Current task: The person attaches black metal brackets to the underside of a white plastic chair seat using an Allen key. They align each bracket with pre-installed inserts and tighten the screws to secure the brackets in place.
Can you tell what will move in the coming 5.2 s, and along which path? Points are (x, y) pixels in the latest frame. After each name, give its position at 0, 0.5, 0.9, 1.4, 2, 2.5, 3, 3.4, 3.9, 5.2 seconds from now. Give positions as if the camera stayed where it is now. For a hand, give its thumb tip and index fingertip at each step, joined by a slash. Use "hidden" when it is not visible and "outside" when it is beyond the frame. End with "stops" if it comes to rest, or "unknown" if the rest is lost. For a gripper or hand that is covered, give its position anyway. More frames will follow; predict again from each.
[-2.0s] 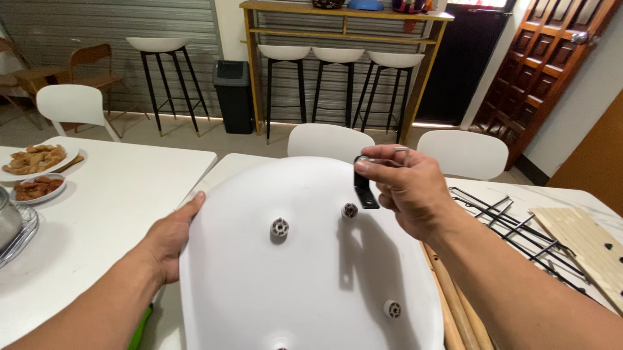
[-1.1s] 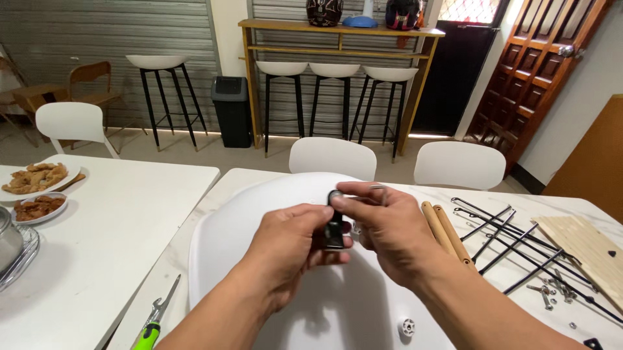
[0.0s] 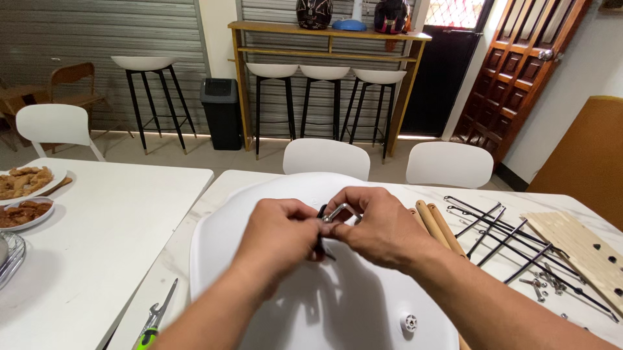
black metal bracket: (320, 236) (317, 196) (283, 213) (295, 225) (296, 225) (281, 238) (293, 230) (291, 229) (286, 230) (289, 216)
silver Allen key: (342, 210) (356, 177) (390, 199) (360, 222) (363, 220) (335, 243) (338, 239) (332, 237) (316, 251) (308, 236)
silver screw: (325, 220) (324, 184) (346, 210) (315, 234) (322, 227) (294, 257) (300, 247) (297, 246) (295, 246) (289, 244)
left hand: (315, 219)/(321, 221) (308, 184)/(310, 182) (276, 193)/(277, 201) (271, 212)/(285, 217) (270, 214)/(286, 216) (260, 212)/(273, 217) (281, 212)/(280, 206) (288, 214)/(281, 207) (283, 214)/(269, 205) (288, 202)/(284, 205)
right hand: (318, 225)/(334, 222) (328, 189)/(330, 188) (351, 208)/(348, 209) (320, 234)/(316, 231) (330, 226)/(328, 225) (302, 251)/(303, 248) (303, 249)/(304, 250) (299, 245)/(303, 245) (303, 253)/(293, 237) (302, 240)/(295, 235)

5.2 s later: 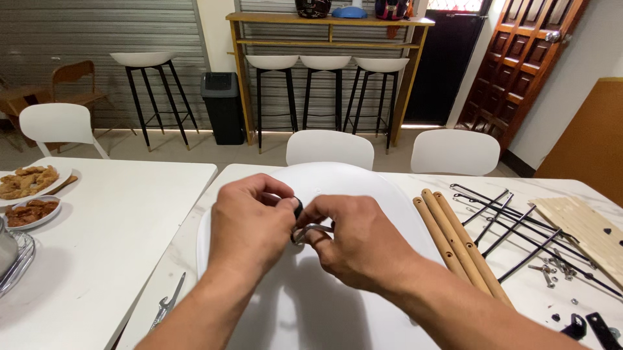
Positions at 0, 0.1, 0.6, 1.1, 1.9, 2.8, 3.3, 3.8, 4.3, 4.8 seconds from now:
black metal bracket: (296, 209) (292, 208) (301, 193) (303, 185) (292, 201) (262, 198) (282, 213) (291, 215) (302, 211) (298, 210)
silver Allen key: (315, 228) (314, 227) (318, 200) (317, 204) (320, 221) (355, 211) (344, 213) (336, 225) (339, 223) (334, 220)
left hand: (294, 195)/(291, 198) (290, 192)/(287, 194) (296, 189)/(297, 192) (300, 198)/(301, 186) (291, 213)/(293, 202) (268, 195)/(278, 178) (284, 204)/(297, 198) (296, 213)/(307, 207) (284, 227)/(292, 219) (289, 229)/(296, 224)
right hand: (309, 232)/(302, 228) (305, 234)/(297, 224) (301, 223)/(305, 226) (300, 220)/(309, 218) (293, 239)/(299, 236) (309, 227)/(312, 222) (306, 229)/(304, 227) (302, 238)/(302, 242) (306, 231)/(307, 234) (303, 231)/(305, 230)

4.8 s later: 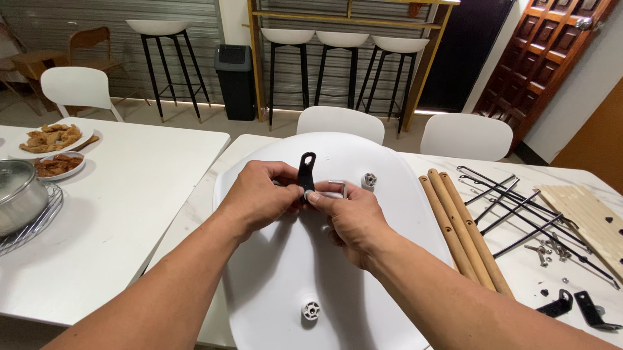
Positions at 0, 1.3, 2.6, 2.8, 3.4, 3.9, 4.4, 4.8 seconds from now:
white plastic chair seat: (333, 239) (333, 239) (333, 239) (333, 239) (333, 239) (333, 239) (324, 233) (301, 202)
black metal bracket: (307, 174) (299, 176) (304, 174) (302, 175) (304, 175) (295, 184) (309, 203) (330, 159)
silver Allen key: (341, 185) (335, 186) (340, 186) (337, 185) (339, 186) (331, 186) (344, 187) (363, 154)
silver screw: (308, 194) (304, 196) (309, 193) (310, 194) (309, 196) (303, 195) (315, 186) (336, 149)
left hand: (297, 191)/(305, 188) (297, 185)/(294, 193) (299, 178)/(300, 183) (297, 180)/(297, 188) (300, 179)/(298, 188) (233, 162)/(225, 163) (230, 162)/(251, 177) (219, 97)/(250, 114)
right hand: (311, 193)/(312, 193) (306, 194)/(312, 192) (313, 193)/(318, 194) (312, 195)/(319, 198) (311, 195)/(316, 195) (305, 193)/(308, 193) (316, 186)/(324, 190) (340, 153)/(342, 161)

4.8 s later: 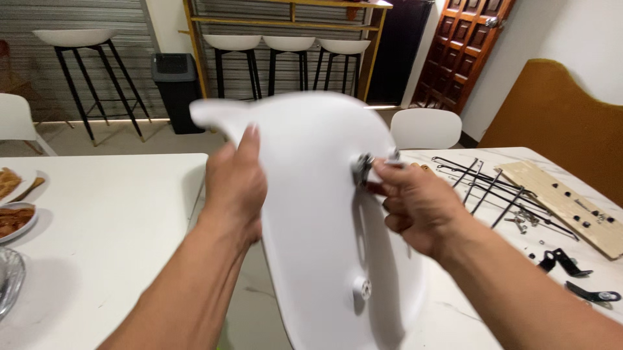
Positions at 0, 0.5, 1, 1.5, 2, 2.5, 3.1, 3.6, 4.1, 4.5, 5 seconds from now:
white plastic chair seat: (331, 219) (328, 142) (339, 142) (347, 154) (346, 154) (336, 134) (351, 242) (336, 250) (336, 240) stops
black metal bracket: (363, 173) (369, 177) (360, 189) (357, 200) (358, 198) (388, 162) (355, 185) (335, 189) (317, 204) (317, 213) (322, 189)
silver Allen key: (397, 164) (396, 163) (396, 182) (393, 195) (396, 191) (425, 153) (378, 156) (369, 165) (352, 182) (337, 204) (358, 176)
silver screw: (368, 162) (378, 158) (373, 172) (371, 186) (372, 183) (394, 141) (355, 175) (339, 180) (324, 193) (324, 204) (318, 196)
left hand: (254, 124)/(277, 137) (376, 56)/(371, 69) (404, 77)/(400, 82) (416, 101)/(408, 109) (412, 95)/(404, 102) (387, 24)/(382, 41) (274, 146)/(292, 157) (242, 178)/(256, 190) (309, 193)/(317, 200) (311, 205)/(316, 208) (328, 201)/(326, 182)
right hand: (375, 166)/(374, 173) (383, 159)/(380, 162) (382, 179)/(380, 181) (378, 196)/(374, 191) (380, 190)/(373, 185) (404, 146)/(398, 150) (361, 172)/(356, 173) (347, 181)/(340, 174) (331, 193)/(325, 189) (325, 206)/(322, 195) (334, 189)/(337, 195)

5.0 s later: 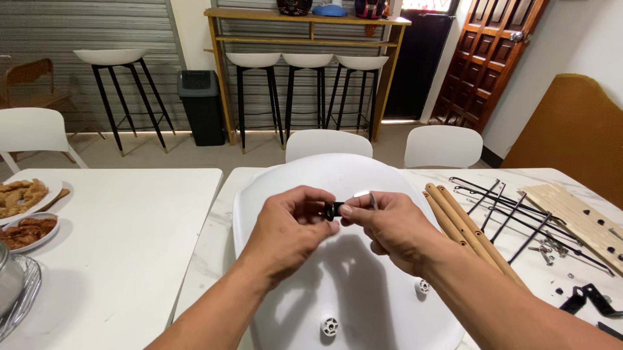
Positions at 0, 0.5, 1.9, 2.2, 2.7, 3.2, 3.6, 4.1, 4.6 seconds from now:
black metal bracket: (331, 210) (306, 201) (331, 239) (339, 243) (331, 241) (334, 232) (334, 239) (324, 222) (325, 221)
silver Allen key: (369, 197) (342, 209) (363, 255) (365, 245) (357, 244) (351, 236) (389, 208) (362, 187) (344, 185)
silver screw: (327, 217) (321, 208) (343, 274) (342, 269) (340, 261) (346, 241) (351, 226) (333, 207) (322, 206)
left hand: (336, 224)/(335, 204) (313, 201)/(315, 203) (334, 247)/(330, 249) (337, 253)/(341, 245) (335, 250)/(334, 245) (334, 241)/(335, 234) (332, 239)/(332, 240) (319, 220)/(322, 231) (319, 224)/(322, 228)
right hand: (344, 210)/(347, 216) (327, 217)/(329, 222) (344, 279)/(349, 273) (340, 268)/(352, 271) (339, 266)/(346, 261) (337, 259)/(342, 260) (353, 229)/(357, 229) (338, 208)/(337, 206) (327, 206)/(327, 207)

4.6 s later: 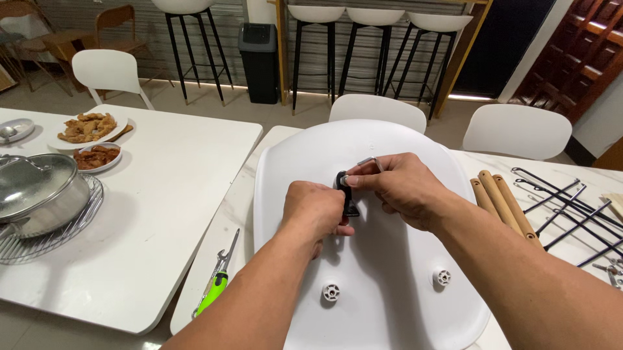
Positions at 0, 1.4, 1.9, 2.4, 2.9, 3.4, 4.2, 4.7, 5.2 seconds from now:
silver Allen key: (372, 162) (373, 164) (361, 178) (357, 174) stops
left hand: (338, 198)/(341, 203) (347, 182)/(349, 172) stops
right hand: (349, 181)/(350, 182) (352, 173)/(355, 179) (369, 174)/(365, 176) (361, 177)/(358, 171) (362, 174)/(354, 171) (363, 176)/(356, 173) (369, 180)/(358, 173) (368, 172)/(348, 171) (369, 174)/(354, 170)

